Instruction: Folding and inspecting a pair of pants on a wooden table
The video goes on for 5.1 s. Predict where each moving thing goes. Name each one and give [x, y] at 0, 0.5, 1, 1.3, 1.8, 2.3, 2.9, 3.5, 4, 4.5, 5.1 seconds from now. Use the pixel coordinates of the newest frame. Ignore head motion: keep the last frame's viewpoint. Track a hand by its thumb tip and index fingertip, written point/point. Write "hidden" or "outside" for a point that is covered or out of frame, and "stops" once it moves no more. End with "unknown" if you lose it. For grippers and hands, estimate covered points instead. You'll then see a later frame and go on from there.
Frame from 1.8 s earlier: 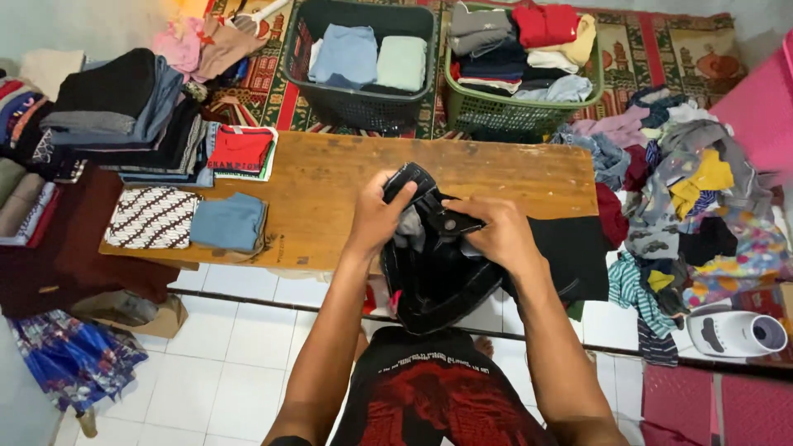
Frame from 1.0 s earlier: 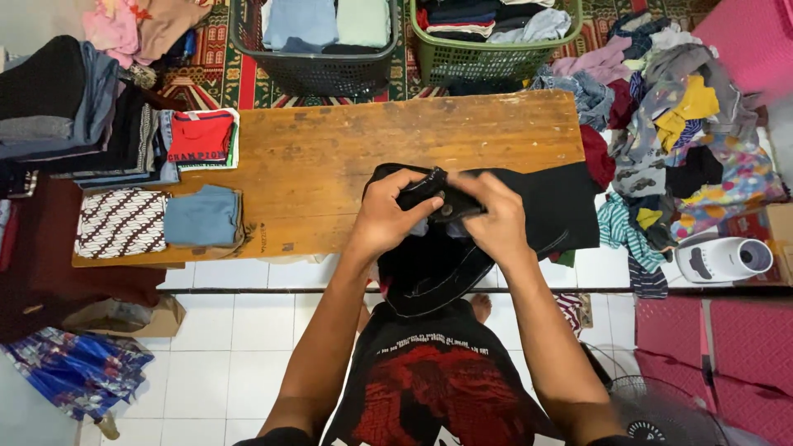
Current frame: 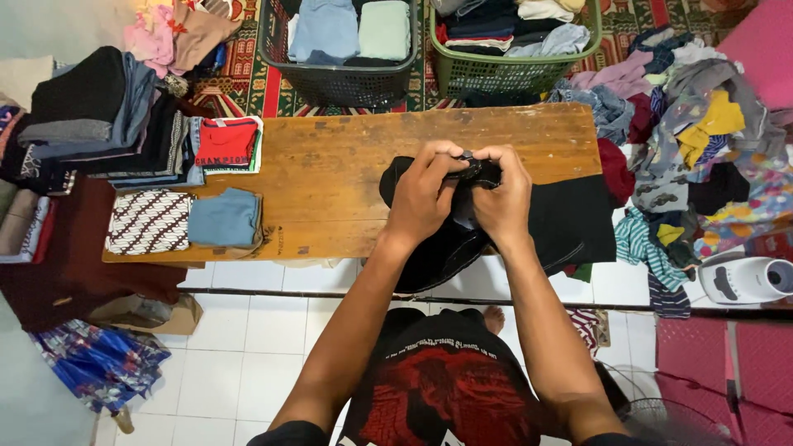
black pants with pink tag: [461, 233] [462, 230] [469, 233] [471, 224] [467, 223] [460, 224] [462, 232] [461, 233] [496, 207] [477, 210] [473, 211]
left hand: [456, 169]/[464, 165] [456, 175]/[462, 154] [453, 144]/[456, 148] [461, 132]/[470, 136] [465, 152]/[468, 137] [449, 176]/[455, 167] [451, 196]/[458, 202] [452, 196]/[457, 182] [398, 199]/[410, 179] [382, 230]/[381, 218] [414, 274]/[418, 260]
right hand: [482, 176]/[478, 157] [474, 169]/[478, 166] [473, 166]/[466, 159] [481, 156]/[472, 157] [476, 153]/[467, 151] [468, 175]/[466, 163] [475, 177]/[469, 161] [469, 193]/[464, 184] [452, 213]/[442, 211] [417, 217]/[411, 218] [417, 223]/[422, 222]

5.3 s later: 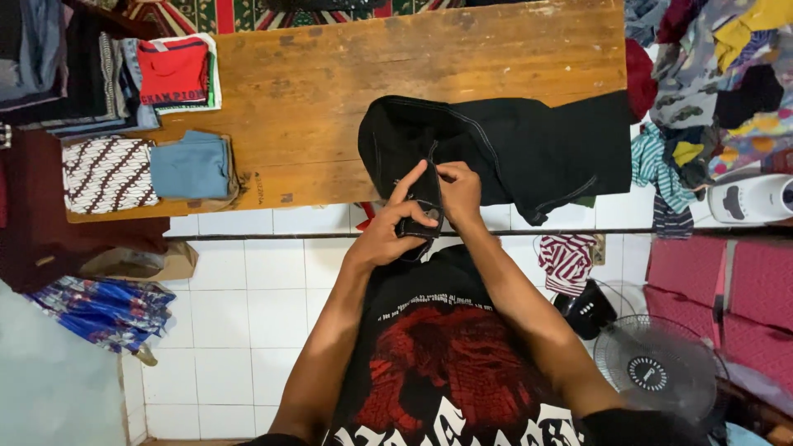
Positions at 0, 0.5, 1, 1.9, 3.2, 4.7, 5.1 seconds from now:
black pants with pink tag: [486, 151] [497, 151] [503, 146] [489, 157] [500, 160] [497, 164] [503, 155]
left hand: [429, 237]/[435, 222] [427, 157]/[427, 171] [429, 164]/[431, 169] [439, 203]/[425, 216] [445, 147]/[439, 147] [407, 155]/[406, 144] [393, 92]/[398, 62]
right hand: [427, 171]/[430, 167] [437, 172]/[441, 167] [438, 173]/[443, 161] [446, 217]/[450, 202] [446, 193]/[443, 198] [541, 116]/[542, 94] [551, 147]/[550, 139]

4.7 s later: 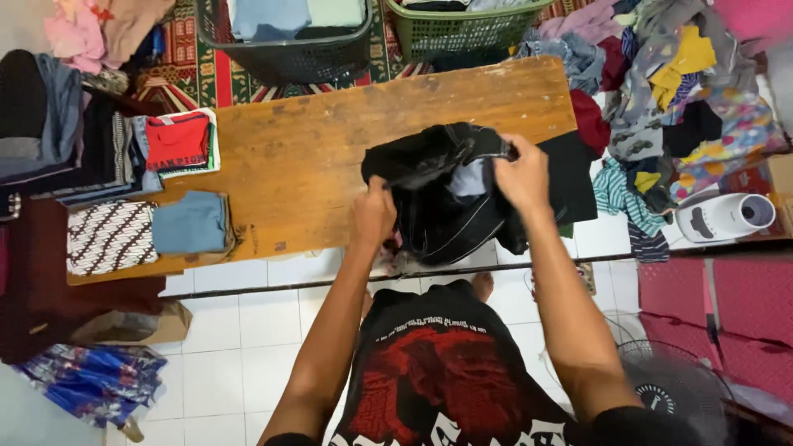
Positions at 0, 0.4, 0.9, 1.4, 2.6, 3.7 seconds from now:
black pants with pink tag: [465, 196] [470, 189] [488, 176] [467, 191] [478, 184] [461, 160]
left hand: [385, 194]/[383, 185] [366, 140]/[368, 116] [417, 161]/[407, 137] [433, 181]/[419, 128] [460, 155]/[438, 86] [336, 84]/[333, 76]
right hand: [496, 152]/[493, 134] [515, 181]/[513, 174] [436, 183]/[440, 171] [463, 164]/[460, 164] [471, 133]/[473, 125] [522, 132]/[537, 119]

